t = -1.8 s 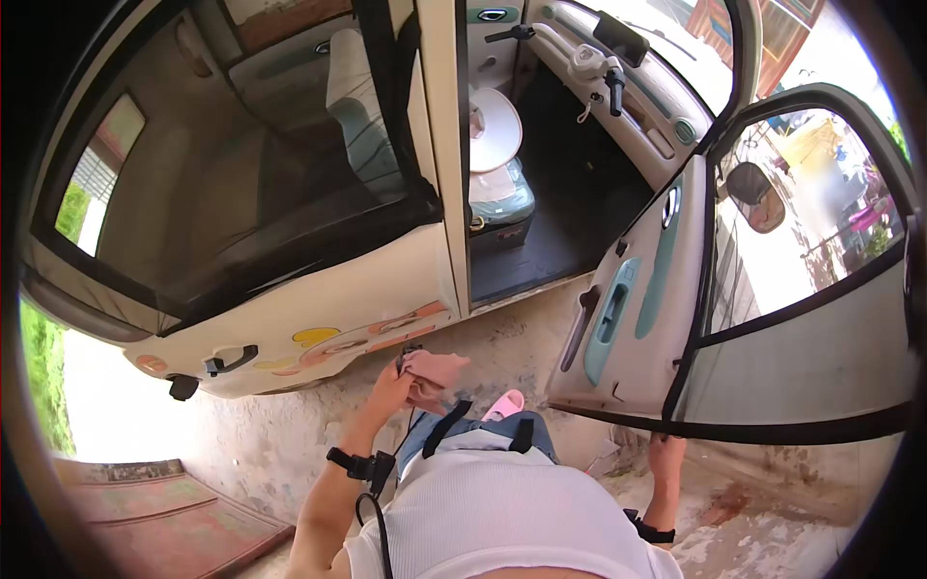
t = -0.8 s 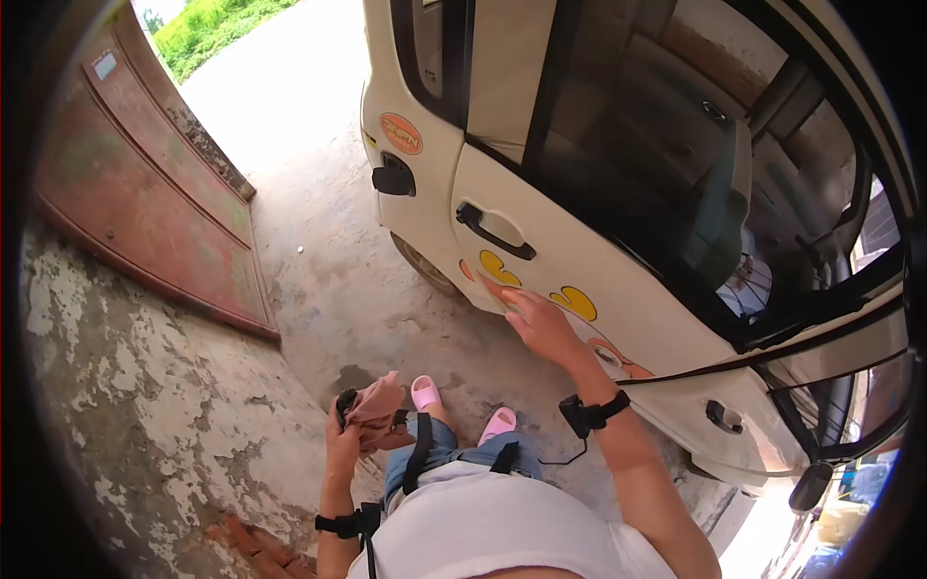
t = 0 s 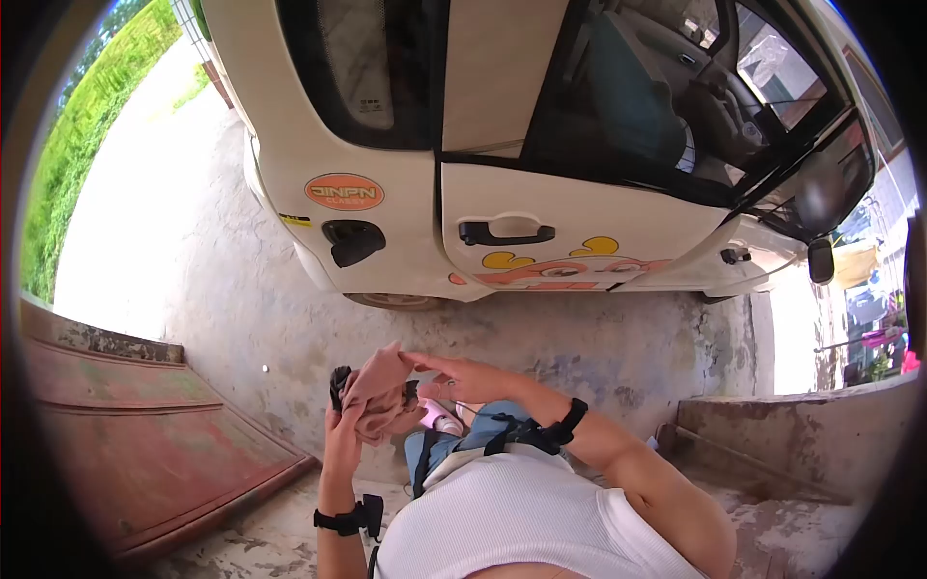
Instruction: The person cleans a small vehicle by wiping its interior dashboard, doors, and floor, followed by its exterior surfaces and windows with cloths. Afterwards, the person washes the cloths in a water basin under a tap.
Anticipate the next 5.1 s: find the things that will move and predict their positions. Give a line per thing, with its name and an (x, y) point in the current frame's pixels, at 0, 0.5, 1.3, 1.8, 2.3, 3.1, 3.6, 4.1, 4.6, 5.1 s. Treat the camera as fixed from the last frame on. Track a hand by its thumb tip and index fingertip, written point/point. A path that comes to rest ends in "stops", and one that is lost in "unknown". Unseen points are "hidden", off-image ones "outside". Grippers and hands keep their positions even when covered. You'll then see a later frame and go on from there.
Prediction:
pink cloth: (381, 391) (476, 315) (456, 181) (600, 173) (685, 206) (545, 186) outside (522, 139) (560, 144) (548, 157)
dark gray cloth: (340, 385) (440, 306) (304, 250) (335, 190) (470, 207) (503, 197) (507, 164) (480, 205) (476, 211) (489, 213)
black-edged mesh window screen: (616, 87) (616, 87) (616, 87) (616, 87) (616, 87) (595, 69) (626, 46) (607, 51) (582, 49) (570, 56)
left hand: (359, 398)/(357, 375) (458, 311)/(446, 305) (260, 224)/(289, 224) (295, 149)/(324, 153) (493, 190)/(499, 164) (502, 187)/(514, 169) (511, 153)/(514, 133) (491, 201)/(494, 177) (488, 204)/(495, 182) (503, 208)/(510, 188)
right hand: (422, 384)/(413, 355) (491, 310)/(473, 304) (457, 197)/(459, 180) (565, 175)/(591, 164) (674, 199)/(689, 204) (535, 207)/(549, 181) outside (521, 157)/(523, 130) (569, 151)/(572, 140) (557, 172)/(566, 152)

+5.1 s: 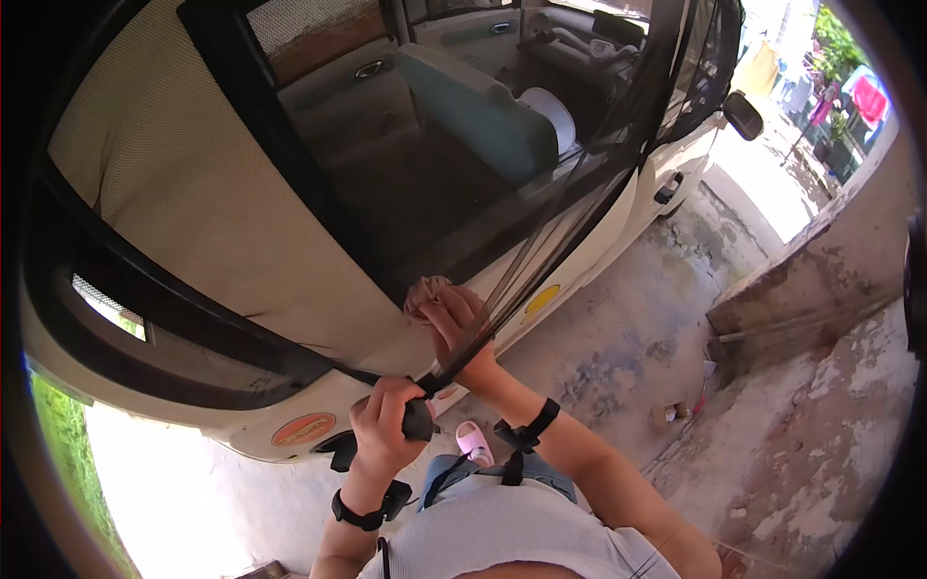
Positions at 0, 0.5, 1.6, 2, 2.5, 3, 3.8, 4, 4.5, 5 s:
pink cloth: (430, 300) (620, 181) (451, 238) (420, 269) (433, 267) (594, 114) (463, 278) (444, 291) (627, 171) (599, 213)
dark gray cloth: (416, 420) (409, 406) (494, 371) (488, 361) (488, 355) (506, 344) (490, 394) (489, 388) (485, 388) (480, 359)
black-edged mesh window screen: (377, 166) (386, 138) (403, 151) (381, 157) (385, 155) (399, 158) (407, 166) (413, 162) (453, 144) (460, 118)
left hand: (424, 398)/(415, 388) (417, 382)/(400, 383) (475, 349)/(463, 346) (473, 339)/(459, 335) (474, 337)/(462, 326) (479, 327)/(482, 322) (477, 370)/(465, 368) (478, 364)/(464, 364) (471, 366)/(461, 363) (463, 339)/(455, 315)
right hand: (450, 302)/(442, 284) (603, 187)/(604, 175) (451, 223)/(441, 217) (393, 266)/(395, 265) (413, 246)/(441, 249) (578, 118)/(592, 125) (466, 301)/(444, 291) (448, 307)/(431, 294) (615, 194)/(608, 176) (578, 229)/(576, 212)

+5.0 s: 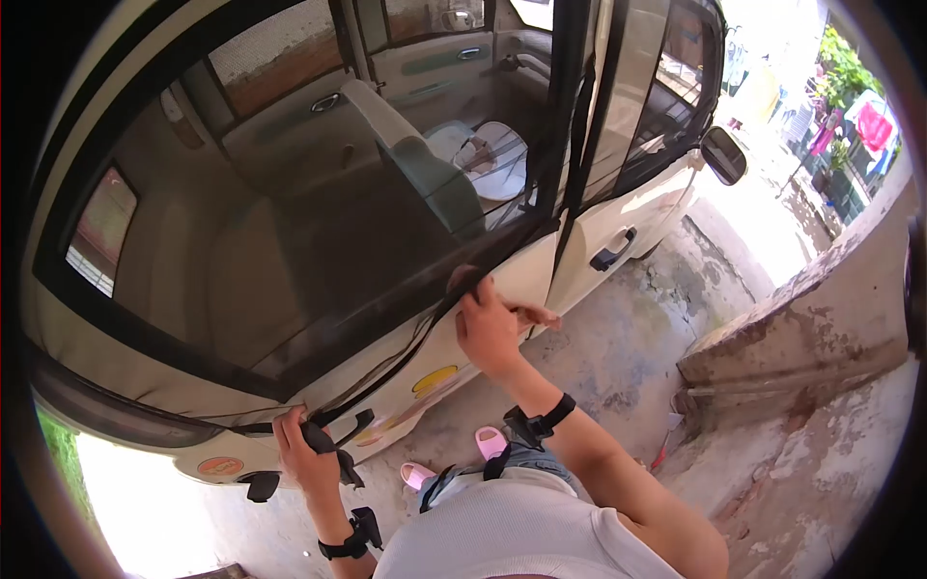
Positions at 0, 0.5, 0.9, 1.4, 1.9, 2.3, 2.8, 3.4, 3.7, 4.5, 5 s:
pink cloth: (490, 297) (620, 173) (542, 213) (619, 252) (612, 257) (565, 153) (549, 221) (550, 217) (628, 152) (600, 32) (586, 114)
dark gray cloth: (327, 447) (329, 447) (357, 439) (392, 425) (555, 244) hidden hidden hidden hidden (555, 340) (511, 425)
black-edged mesh window screen: (297, 217) (301, 160) (301, 160) (301, 160) (332, 158) (331, 153) (343, 172) (339, 171) (348, 143) (289, 196) (289, 196)
left hand: (318, 425)/(302, 408) (331, 422)/(320, 412) (358, 412)/(347, 407) (405, 391)/(396, 393) (532, 206)/(548, 184) (538, 265)/(545, 248) (546, 272)/(551, 263) (547, 265)/(552, 250) (593, 253)/(599, 240) (539, 320)/(553, 294) (512, 381)/(507, 348)
right hand: (460, 316)/(460, 297) (634, 167)/(627, 153) (571, 193)/(559, 180) (659, 229)/(635, 206) (614, 219)/(599, 225) (556, 179)/(551, 148) (548, 231)/(536, 215) (550, 226)/(541, 211) (638, 141)/(634, 126) (593, 42)/(593, 0) (581, 110)/(577, 86)

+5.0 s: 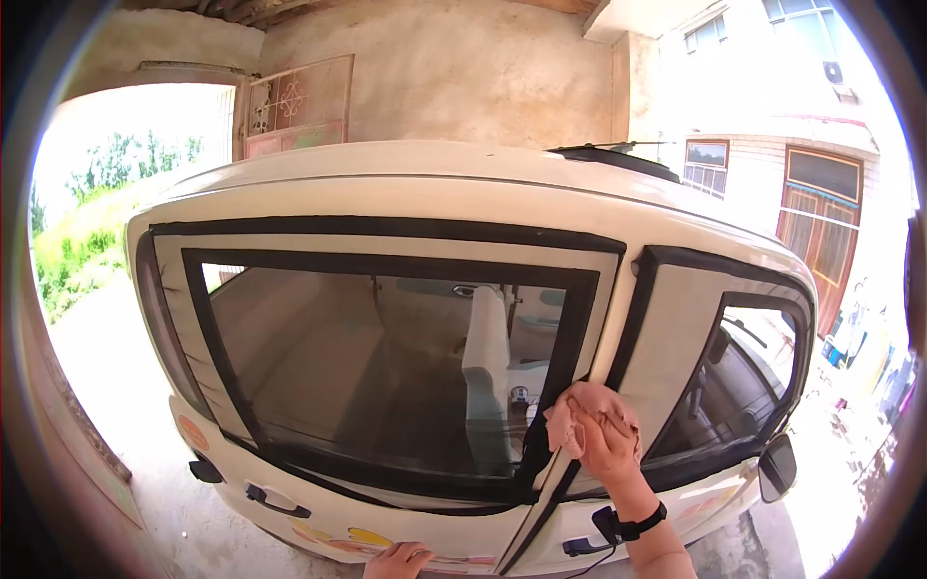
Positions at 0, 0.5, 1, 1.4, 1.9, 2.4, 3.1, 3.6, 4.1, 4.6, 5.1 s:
pink cloth: (587, 417) (530, 243) (577, 240) (182, 213) (147, 299) (137, 491) (156, 506) (180, 494) (223, 519) (270, 518) (279, 521)
dark gray cloth: outside outside outside (185, 572) (118, 522) (135, 508) (144, 508) (165, 492) (210, 506) (260, 510) (274, 512)
vehicle door with cartoon sticker: (377, 485) (377, 485) (377, 485) (377, 485) (377, 485) (377, 485) (390, 484) outside outside outside outside
black-edged mesh window screen: (369, 355) (369, 355) (369, 355) (369, 355) (369, 355) (369, 355) (369, 355) (369, 558) outside outside outside
left hand: (415, 577)/(430, 554) (333, 578)/(350, 558) outside/(221, 567) (183, 572)/(177, 550) (117, 517)/(116, 501) (145, 510)/(137, 478) (153, 512)/(154, 499) (173, 498)/(177, 487) (211, 510)/(225, 507) (263, 517)/(272, 511) (276, 519)/(288, 517)
right hand: (587, 412)/(587, 390) (461, 251)/(490, 207) (534, 205)/(572, 180) (169, 216)/(175, 197) (138, 311)/(134, 295) (129, 465)/(136, 469) (268, 500)/(286, 498) outside unknown

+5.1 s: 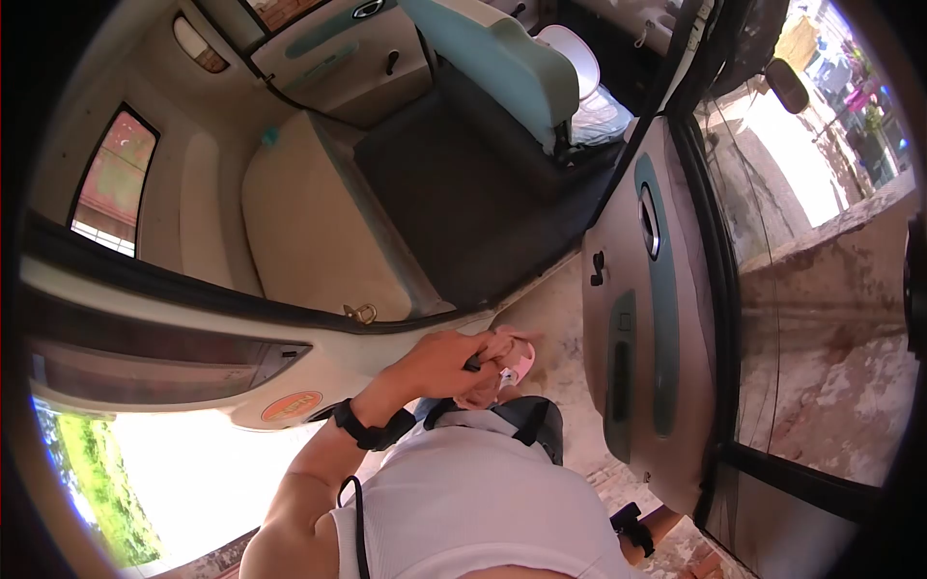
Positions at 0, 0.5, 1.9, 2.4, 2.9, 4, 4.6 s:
pink cloth: (490, 366) (447, 376) (509, 197) (494, 170) (457, 236) (404, 182) (418, 206)
dark gray cloth: (472, 363) (414, 382) (408, 207) (374, 169) (373, 184) (367, 173) (367, 167)
vehicle door with cartoon sticker: (705, 318) (729, 315) (677, 344) (677, 344) (677, 344) hidden hidden
left hand: (490, 367)/(486, 350) (437, 376)/(440, 360) (385, 182)/(382, 191) (354, 164)/(348, 168) (350, 160)/(347, 166) (350, 162)/(345, 174) (350, 160)/(346, 174)
right hand: (694, 460)/(695, 465) (711, 515)/(705, 512) (515, 169)/(518, 183) (493, 174)/(498, 174) (458, 246)/(457, 236) (407, 192)/(405, 180) (430, 203)/(422, 192)

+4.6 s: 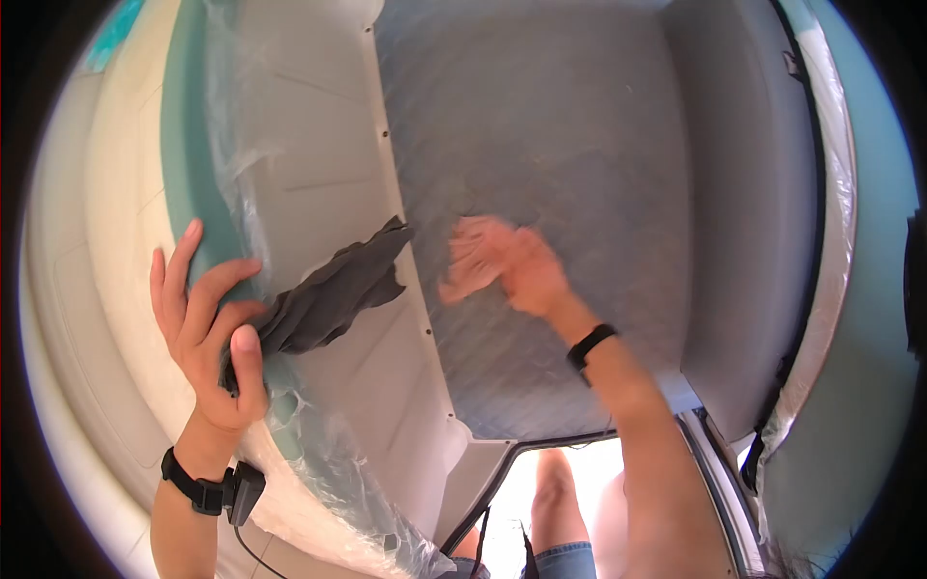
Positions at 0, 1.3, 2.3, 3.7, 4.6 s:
pink cloth: (478, 255) (647, 323) (689, 150) (538, 19) outside
dark gray cloth: (330, 294) (344, 325) (202, 250) (289, 69) (278, 66)
left hand: (242, 321)/(244, 322) (251, 295)/(256, 284) (99, 104)/(161, 77) (177, 72)/(208, 68) (172, 77)/(202, 83)
right hand: (508, 258)/(502, 219) (625, 349)/(630, 323) (691, 117)/(702, 103) (566, 20)/(551, 20) outside

